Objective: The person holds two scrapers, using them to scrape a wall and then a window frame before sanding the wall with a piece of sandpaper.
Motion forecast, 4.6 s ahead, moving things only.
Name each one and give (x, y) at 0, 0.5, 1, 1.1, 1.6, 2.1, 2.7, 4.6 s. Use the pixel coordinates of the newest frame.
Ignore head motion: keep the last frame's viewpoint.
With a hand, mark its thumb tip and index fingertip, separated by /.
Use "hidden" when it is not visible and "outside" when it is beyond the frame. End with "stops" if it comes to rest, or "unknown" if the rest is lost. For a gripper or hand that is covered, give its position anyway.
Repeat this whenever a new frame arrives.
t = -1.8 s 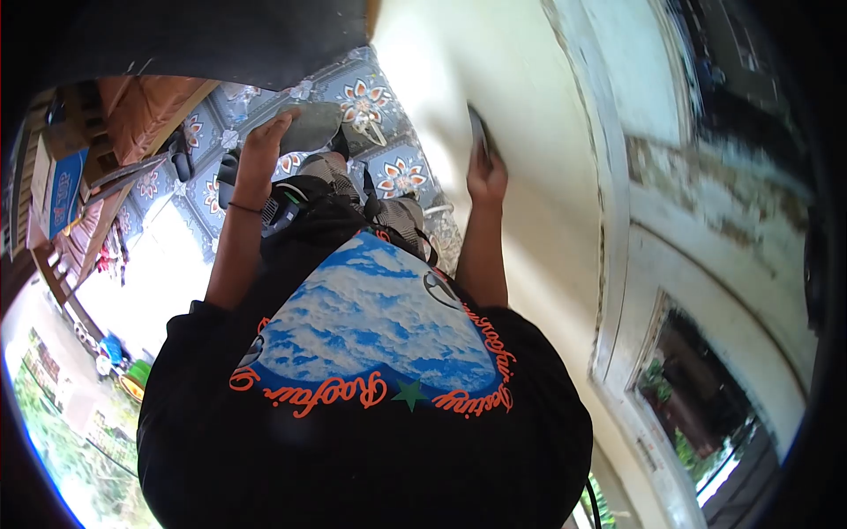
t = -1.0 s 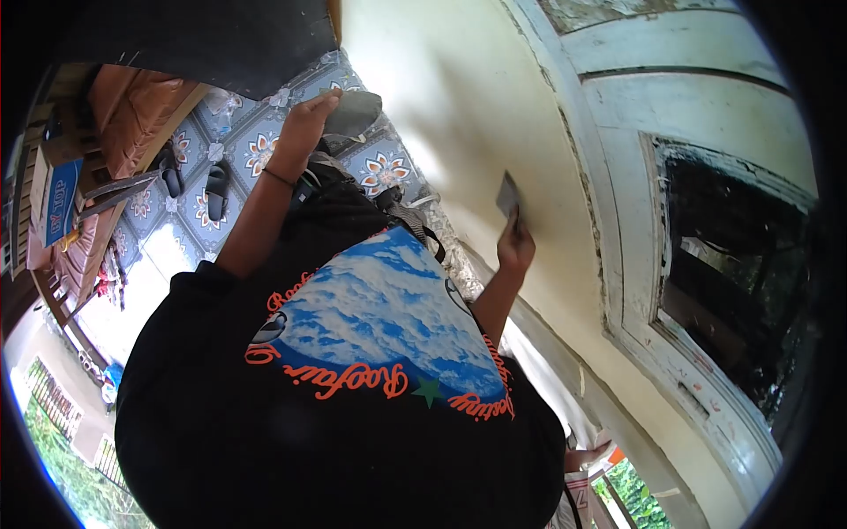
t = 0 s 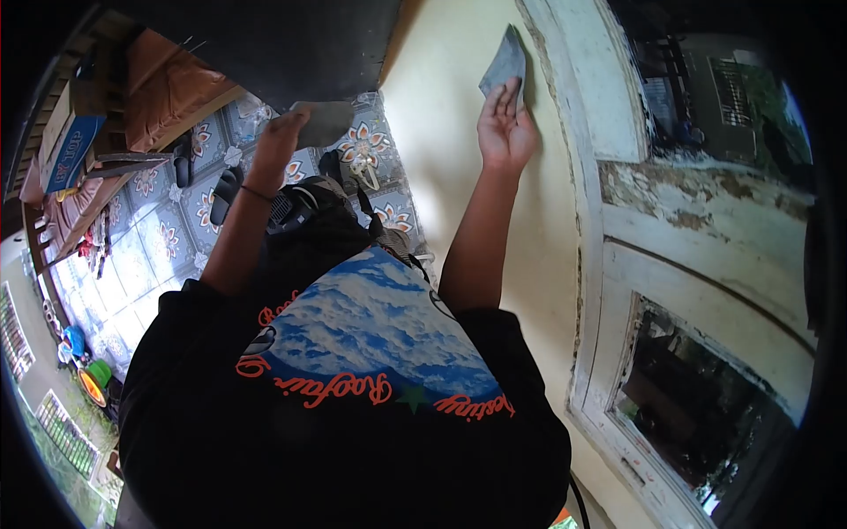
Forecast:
large rectangular gray sandpaper sheet: (504, 67) (528, 290) (480, 301) (487, 315) (484, 299) (467, 266) (455, 208) (331, 100)
small rounded gray sandpaper piece: (322, 123) (423, 249) (455, 283) (460, 288) (480, 309) (470, 309) (488, 299) (438, 129)
left hand: (303, 119)/(315, 110) (412, 227)/(419, 228) (468, 303)/(462, 304) (476, 310)/(468, 312) (478, 305)/(465, 307) (458, 269)/(443, 279) (442, 209)/(432, 226) (313, 103)/(319, 120)
right hand: (526, 106)/(517, 87) (542, 317)/(539, 293) (517, 332)/(506, 303) (510, 329)/(503, 301) (489, 303)/(478, 290) (481, 313)/(472, 303) (500, 296)/(497, 286) (442, 131)/(438, 123)

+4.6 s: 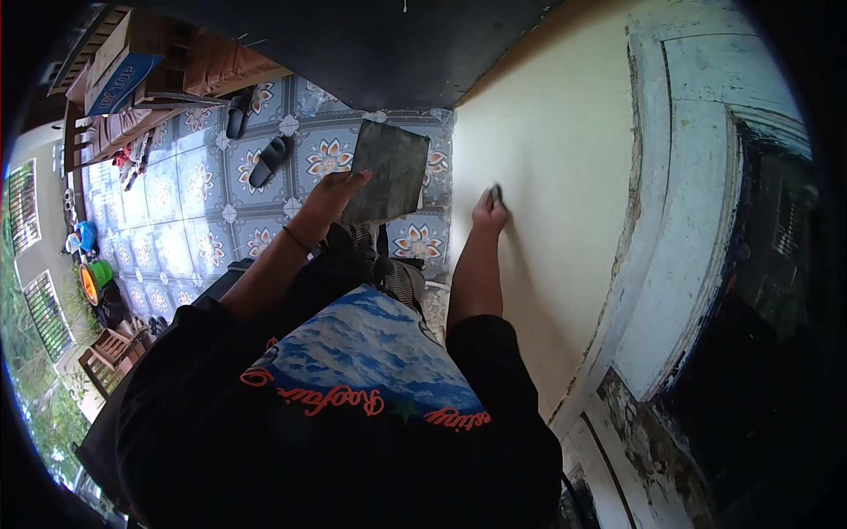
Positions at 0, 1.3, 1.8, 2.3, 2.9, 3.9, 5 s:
large rectangular gray sandpaper sheet: (388, 172) (403, 182) (414, 190) (468, 280) (406, 163) (466, 334) (500, 397)
small rounded gray sandpaper piece: (496, 194) (481, 297) (521, 171) (476, 363) (492, 204) (490, 380) (461, 406)
left hand: (366, 174)/(370, 187) (383, 189)/(386, 192) (385, 206)/(394, 193) (450, 283)/(448, 282) (382, 174)/(386, 173) (455, 340)/(454, 335) (455, 413)/(461, 395)
right hand: (500, 199)/(499, 187) (483, 302)/(484, 293) (521, 194)/(525, 179) (497, 341)/(500, 328) (497, 212)/(494, 202) (493, 399)/(501, 378) (484, 417)/(480, 400)

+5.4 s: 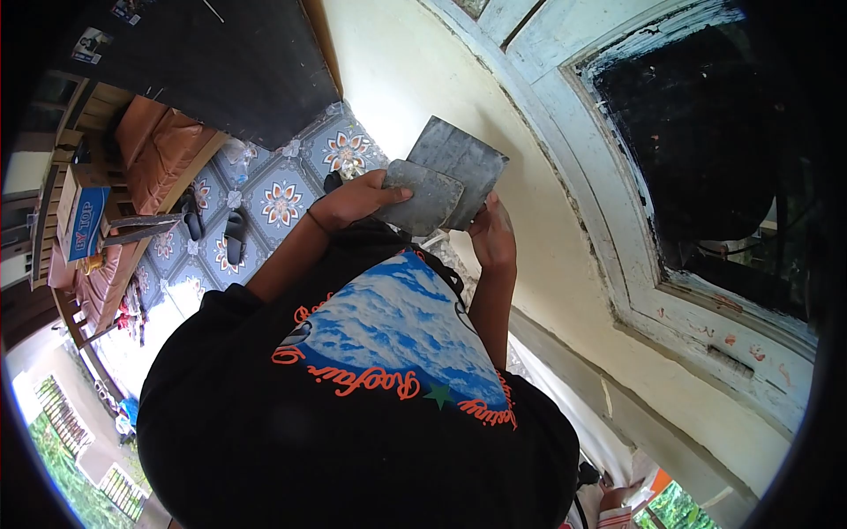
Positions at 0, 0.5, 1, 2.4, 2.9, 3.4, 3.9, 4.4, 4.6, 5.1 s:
large rectangular gray sandpaper sheet: (461, 165) (476, 192) (486, 264) (418, 120) (508, 269) (362, 51) (430, 130) (517, 273) (459, 188) (348, 23)
small rounded gray sandpaper piece: (420, 197) (428, 212) (404, 167) (305, 115) (336, 131) (261, 92) (321, 106) (316, 114) (272, 111) (265, 94)
left hand: (410, 192)/(412, 189) (421, 203)/(429, 203) (398, 157)/(403, 171) (296, 113)/(307, 112) (323, 123)/(341, 124) (248, 93)/(260, 93) (306, 95)/(324, 97) (303, 106)/(320, 106) (258, 108)/(273, 107) (258, 102)/(255, 90)
right hand: (498, 192)/(475, 179) (489, 232)/(467, 204) (498, 273)/(492, 262) (435, 127)/(429, 117) (504, 271)/(503, 261) (360, 46)/(359, 52) (440, 133)/(438, 123) (507, 251)/(498, 252) (439, 171)/(435, 174) (366, 28)/(354, 25)

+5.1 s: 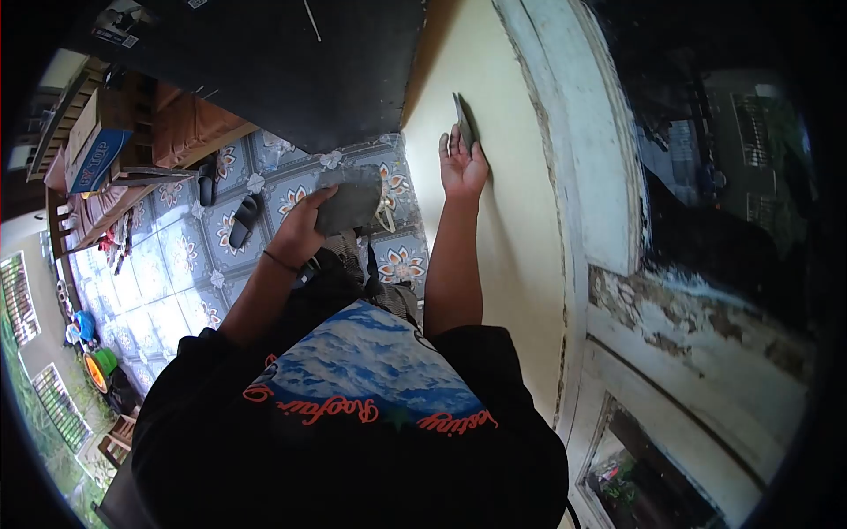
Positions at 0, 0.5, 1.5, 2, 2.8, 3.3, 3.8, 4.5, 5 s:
large rectangular gray sandpaper sheet: (463, 126) (486, 358) (470, 113) (491, 381) (439, 111) (509, 300) (497, 393) (455, 91) (501, 315)
small rounded gray sandpaper piece: (348, 200) (454, 298) (402, 208) (479, 316) (359, 156) (459, 282) (482, 290) (375, 130) (440, 287)
left hand: (338, 210)/(337, 185) (449, 284)/(461, 283) (391, 209)/(405, 199) (470, 314)/(477, 308) (347, 186)/(355, 154) (451, 278)/(456, 279) (478, 294)/(483, 287) (364, 141)/(369, 133) (430, 289)/(436, 283)
right hand: (479, 145)/(468, 132) (502, 365)/(498, 352) (483, 136)/(474, 122) (496, 382)/(494, 372) (446, 119)/(440, 118) (518, 323)/(517, 307) (505, 387)/(497, 378) (460, 101)/(457, 95) (509, 334)/(508, 324)

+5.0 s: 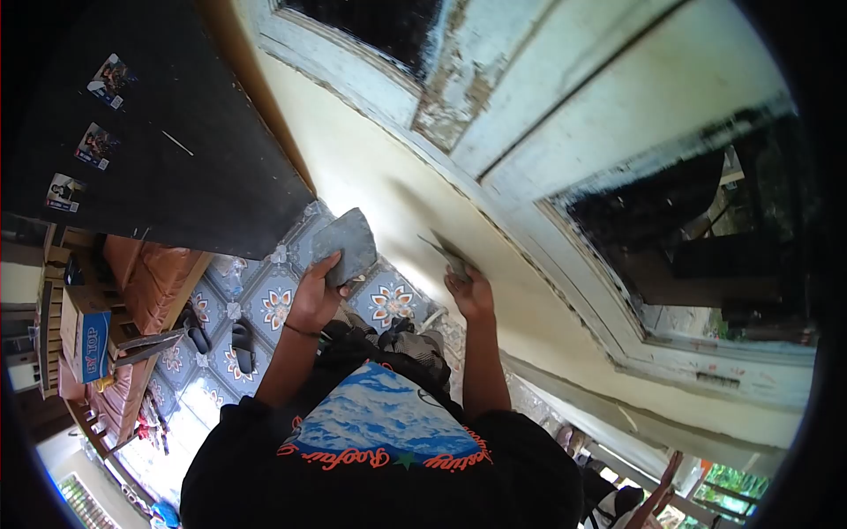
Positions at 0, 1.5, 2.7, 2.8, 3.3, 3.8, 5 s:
large rectangular gray sandpaper sheet: (450, 257) (395, 216) (298, 131) (314, 146) (506, 325) (458, 290) (510, 345)
small rounded gray sandpaper piece: (344, 247) (282, 247) (252, 208) (272, 208) (399, 275) (318, 254) (376, 268)
left hand: (335, 253)/(340, 247) (271, 253)/(278, 248) (245, 213)/(254, 210) (263, 215)/(273, 211) (391, 275)/(399, 270) (309, 257)/(318, 254) (367, 270)/(375, 268)
right hand: (469, 267)/(464, 260) (412, 227)/(405, 220) (311, 135)/(304, 131) (332, 151)/(326, 144) (512, 325)/(509, 317) (458, 283)/(454, 276) (511, 330)/(509, 324)

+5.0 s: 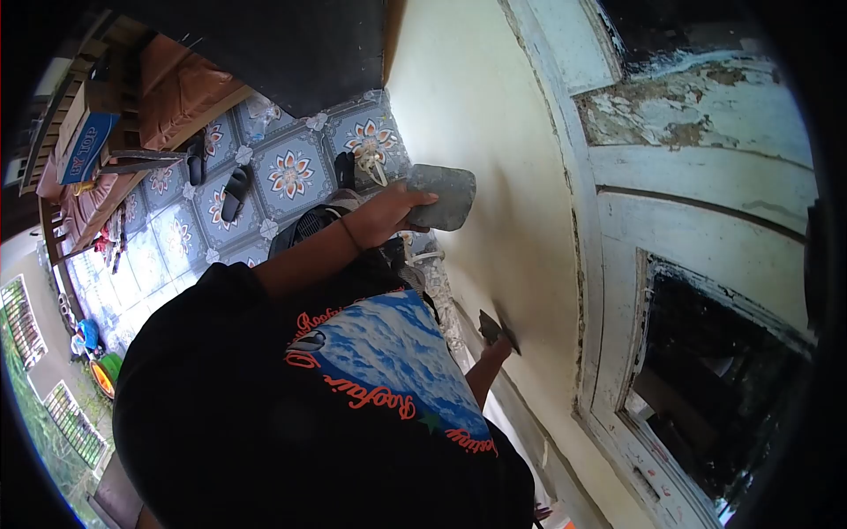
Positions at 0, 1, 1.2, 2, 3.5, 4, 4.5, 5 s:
large rectangular gray sandpaper sheet: (494, 329) (457, 68) (486, 203) (439, 127) (477, 263) (423, 99) (429, 122) (444, 137)
small rounded gray sandpaper piece: (439, 197) (382, 108) (428, 169) (360, 83) (449, 283) (500, 260) (471, 150) (460, 126)
left hand: (431, 195)/(436, 196) (375, 109)/(384, 106) (421, 165)/(427, 169) (350, 78)/(362, 87) (462, 271)/(454, 265) (413, 91)/(419, 69) (457, 83)/(459, 109) (448, 97)/(451, 118)
right hand: (502, 317)/(503, 310) (478, 98)/(474, 84) (502, 229)/(502, 215) (452, 134)/(449, 131) (463, 289)/(455, 262) (510, 264)/(511, 255) (488, 162)/(490, 150) (508, 180)/(498, 168)

